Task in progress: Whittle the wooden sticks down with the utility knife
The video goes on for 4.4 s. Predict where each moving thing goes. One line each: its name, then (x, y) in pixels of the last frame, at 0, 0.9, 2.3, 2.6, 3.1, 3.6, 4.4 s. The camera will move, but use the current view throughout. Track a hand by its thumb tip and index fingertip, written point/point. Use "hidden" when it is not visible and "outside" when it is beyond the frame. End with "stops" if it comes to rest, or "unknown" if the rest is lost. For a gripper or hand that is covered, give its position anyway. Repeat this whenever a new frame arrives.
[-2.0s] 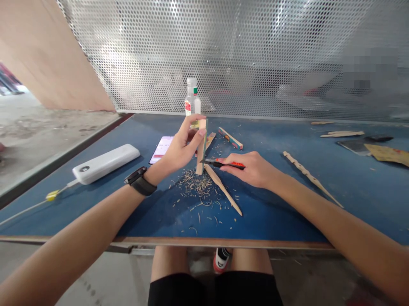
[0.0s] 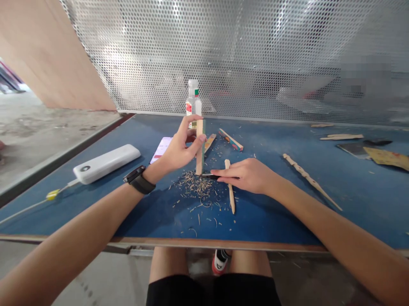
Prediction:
red and black utility knife: (222, 176) (224, 172) (226, 168) (226, 166) (226, 165) (222, 174) (226, 167)
right hand: (219, 179)/(210, 174) (223, 175)/(213, 168) (226, 172)/(215, 164) (226, 169)/(216, 160) (225, 169)/(215, 161) (222, 178)/(213, 172) (224, 171)/(213, 163)

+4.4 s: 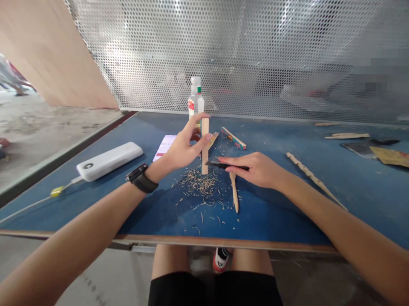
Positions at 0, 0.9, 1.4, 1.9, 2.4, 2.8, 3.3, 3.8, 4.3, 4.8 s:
red and black utility knife: (229, 166) (226, 166) (227, 162) (222, 174) (228, 164) (227, 173) (248, 161) (235, 161) (232, 162) (226, 173)
short pointed whittled stick: (234, 185) (234, 185) (234, 185) (234, 185) (234, 185) (234, 185) (258, 175) (252, 171) stops
right hand: (227, 170)/(216, 161) (225, 170)/(215, 161) (226, 167)/(216, 156) (221, 178)/(213, 170) (227, 167)/(218, 158) (225, 179)/(217, 172) (248, 170)/(244, 168) (231, 166)/(228, 164) (230, 166)/(219, 158) (227, 175)/(213, 170)

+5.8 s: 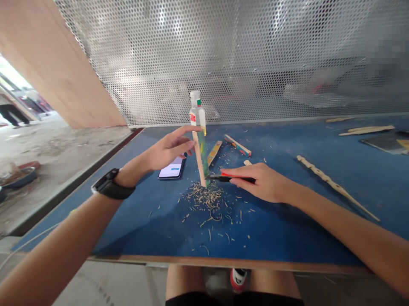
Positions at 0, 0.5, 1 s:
rectangular wooden stick with green-blue painted sides: (201, 158) (193, 162) (179, 188)
left hand: (195, 145)/(204, 132) (181, 150)/(184, 139) (156, 186)/(157, 185)

